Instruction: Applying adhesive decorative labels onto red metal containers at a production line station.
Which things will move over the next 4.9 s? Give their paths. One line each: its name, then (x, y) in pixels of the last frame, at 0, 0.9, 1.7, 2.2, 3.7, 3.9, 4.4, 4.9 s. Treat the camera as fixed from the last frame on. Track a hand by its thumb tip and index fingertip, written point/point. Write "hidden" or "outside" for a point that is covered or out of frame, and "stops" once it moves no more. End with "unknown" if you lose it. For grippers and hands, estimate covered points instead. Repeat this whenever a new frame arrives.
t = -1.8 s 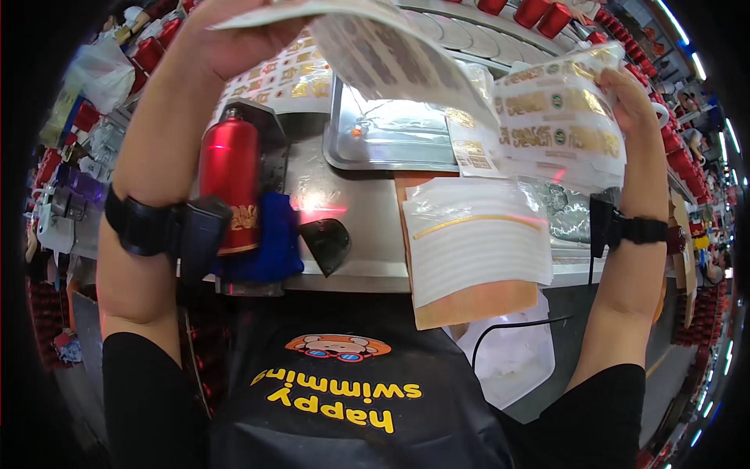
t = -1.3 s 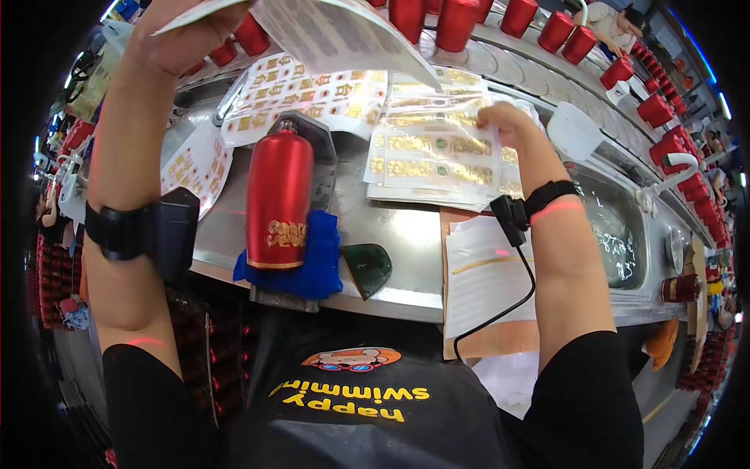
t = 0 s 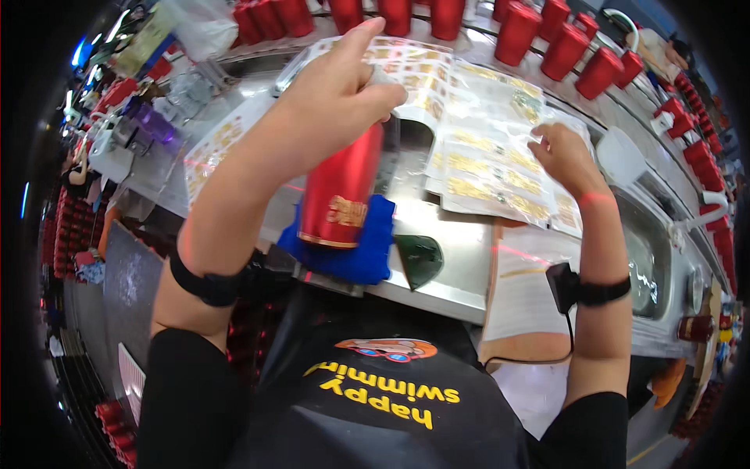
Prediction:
dark green scraper: (418, 259) (497, 237) hidden hidden hidden hidden hidden hidden
small gold square-seal decal: hidden hidden hidden hidden (349, 178) (355, 175) (362, 169) (363, 179)
left hand: (395, 104)/(372, 44) (340, 252)/(314, 165) (341, 262)/(313, 181) (345, 253)/(342, 171) (345, 250)/(315, 174) (333, 225)/(319, 158) (353, 165)/(339, 128) (355, 155)/(345, 123)
right hand: (533, 146)/(535, 135) (501, 238)/(499, 211) (595, 190)/(601, 196) (570, 149)/(579, 150) (363, 164)/(376, 157) (359, 157)/(371, 150) (369, 141)/(387, 134) (364, 159)/(395, 145)

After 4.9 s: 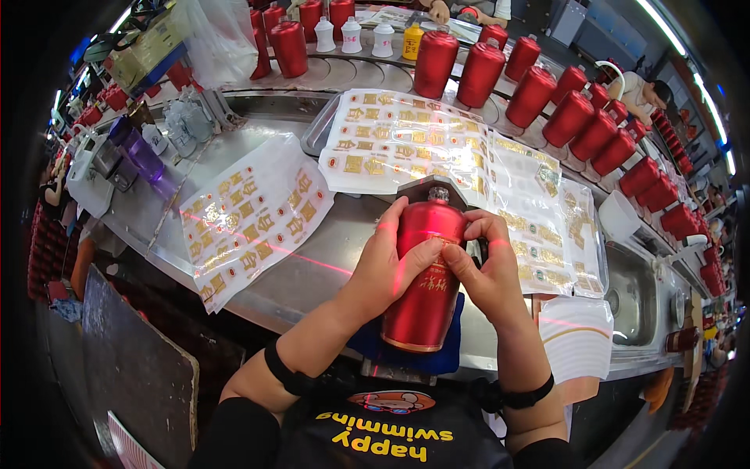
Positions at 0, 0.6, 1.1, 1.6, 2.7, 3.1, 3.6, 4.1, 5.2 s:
dark green scraper: hidden (485, 255) (461, 334) (449, 327) (445, 331) (445, 329) (463, 247) (440, 272) (449, 198)
small gold square-seal decal: (435, 270) (439, 257) (441, 252) (439, 251) (435, 255) (434, 253) (433, 254) (433, 241) (444, 259)
left hand: (429, 245)/(402, 201) (433, 260)/(400, 207) (433, 271)/(396, 203) (431, 269)/(397, 204) (431, 274)/(396, 206) (432, 273)/(396, 205) (429, 273)/(396, 207) (402, 249)/(398, 212) (380, 281)/(375, 239)
right hand: (443, 252)/(467, 236) (464, 255)/(475, 231) (465, 315)/(466, 305) (459, 306)/(458, 300) (456, 315)/(455, 306) (454, 314)/(455, 304) (461, 238)/(463, 216) (434, 273)/(435, 257) (435, 230)/(437, 217)

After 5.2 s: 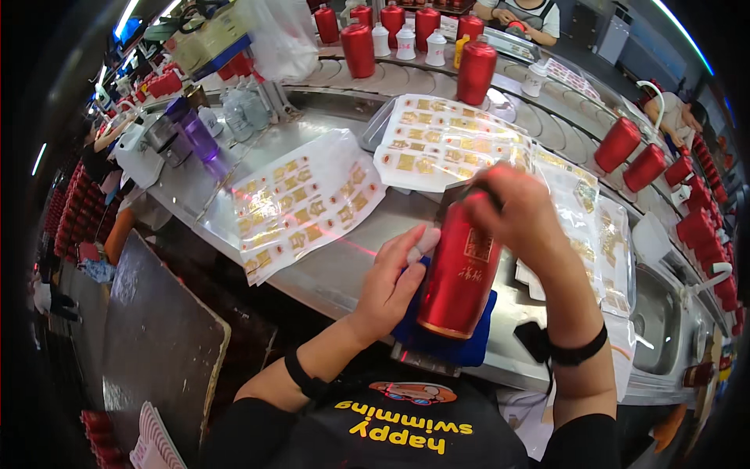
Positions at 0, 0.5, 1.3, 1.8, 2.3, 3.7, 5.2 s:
red metal bottle: (462, 267) (460, 260) (326, 254) (112, 261) (98, 262) (105, 247) (105, 247)
dark green scraper: (483, 193) (487, 289) (538, 217) (490, 217) (457, 211) hidden (559, 189)
small gold square-seal decal: (476, 252) (473, 240) (344, 221) (118, 237) (102, 251) hidden hidden
decal sheet with gold characters: (305, 199) (305, 199) (305, 199) (305, 199) (305, 199) (309, 197) (453, 112)
left hand: (415, 267)/(414, 229) (468, 179)/(483, 194) (275, 154)/(288, 159) (80, 231)/(87, 234) (75, 244)/(77, 252) (247, 226)/(235, 222) (385, 105)/(384, 85)
right hand: (469, 222)/(472, 211) (489, 293)/(492, 277) (542, 205)/(535, 192) (485, 209)/(482, 194) (460, 194)/(465, 189) (384, 218)/(370, 194) (558, 146)/(544, 144)

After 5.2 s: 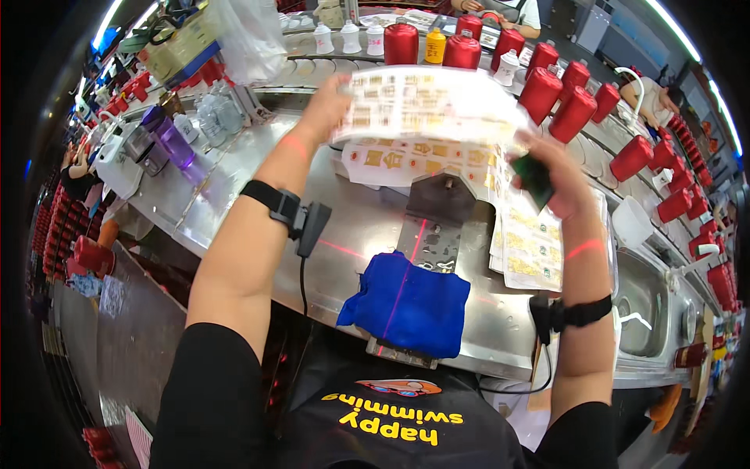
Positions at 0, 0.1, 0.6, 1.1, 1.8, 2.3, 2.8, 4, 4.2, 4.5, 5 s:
dark green scraper: (533, 178) (510, 212) (508, 215) hidden hidden hidden hidden hidden hidden hidden hidden
decal sheet with gold characters: (424, 106) (419, 134) (412, 136) (419, 141) (411, 122) (399, 129) (406, 139) stops
red metal bottle: hidden hidden hidden hidden hidden hidden hidden (404, 51) (415, 59) (433, 64) (514, 183)
left hand: (353, 102)/(353, 82) (352, 121)/(352, 105) (341, 129)/(342, 110) (344, 157)/(334, 149) (339, 114)/(326, 98) (332, 130)/(331, 132) (334, 142)/(338, 137) (355, 162)/(365, 144) (355, 209)/(366, 184) (355, 209)/(365, 183) (404, 168)/(434, 129)
right hand: (530, 135)/(517, 133) (504, 177)/(492, 175) (497, 182)/(491, 167) (497, 216)/(508, 174) (499, 160)/(496, 153) (473, 150)/(482, 150) (480, 162)/(486, 166) (448, 35)/(431, 21) (427, 37)/(418, 26) (437, 40)/(445, 40) (557, 85)/(543, 78)

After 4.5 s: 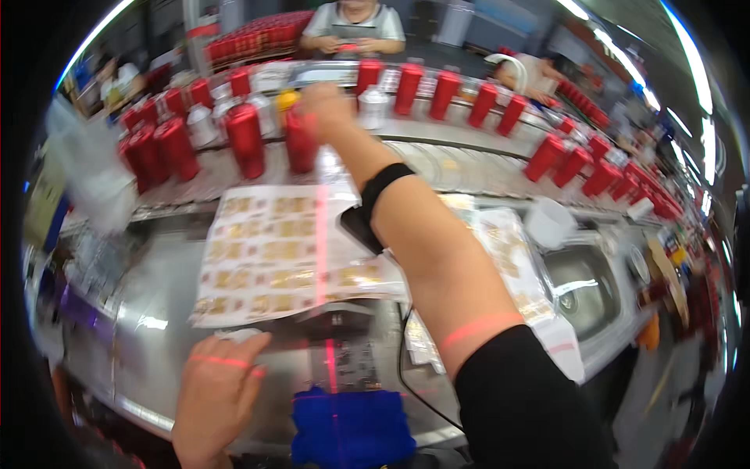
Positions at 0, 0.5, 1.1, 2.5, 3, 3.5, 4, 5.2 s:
red metal bottle: (301, 138) (418, 352) (349, 381) (361, 385) (353, 400) (353, 400) (351, 389) (357, 377)
gold two-character decal: hidden hidden hidden hidden (347, 288) hidden hidden (402, 409)
left hand: (263, 373)/(261, 340) (286, 378)/(308, 269) (345, 364)/(344, 335) (365, 388)/(328, 338) (319, 359)/(325, 329) (406, 387)/(405, 373) (357, 402)/(350, 368) (373, 439)/(321, 385)
right hand: (301, 107)/(310, 102) (456, 196)/(433, 180) (380, 327)/(369, 309) (412, 235)/(427, 242) (367, 282)/(368, 282) (420, 391)/(423, 373) (488, 231)/(492, 230) (426, 397)/(447, 385)

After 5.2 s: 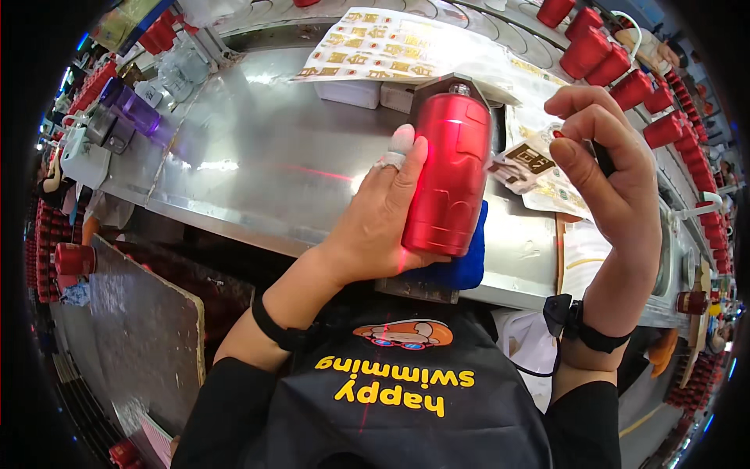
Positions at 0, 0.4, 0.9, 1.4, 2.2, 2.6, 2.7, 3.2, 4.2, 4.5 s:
dark green scraper: (600, 155) (520, 126) (513, 125) (508, 130) (506, 128) (498, 172) (496, 178) (493, 177) (493, 180) hidden
red metal bottle: (448, 174) (447, 176) (442, 177) (438, 183) stops
gold two-character decal: (523, 162) (468, 166) (461, 163) (459, 167) (456, 166) (456, 163) (458, 163) (454, 167) (451, 171) (450, 173)
left hand: (441, 254)/(426, 140) (454, 201)/(415, 123) (460, 185)/(411, 119) (459, 191)/(409, 121) (459, 188)/(411, 120) (451, 167)/(412, 116) (452, 169)/(413, 114) (449, 171)/(414, 115) (455, 120)/(439, 103) (454, 113)/(442, 101)
right hand: (554, 148)/(571, 149) (484, 124)/(493, 124) (478, 122)/(485, 118) (475, 131)/(484, 125) (473, 127)/(482, 122) (467, 182)/(489, 123) (462, 191)/(490, 126) (468, 185)/(484, 127) (467, 177)/(485, 128) unknown

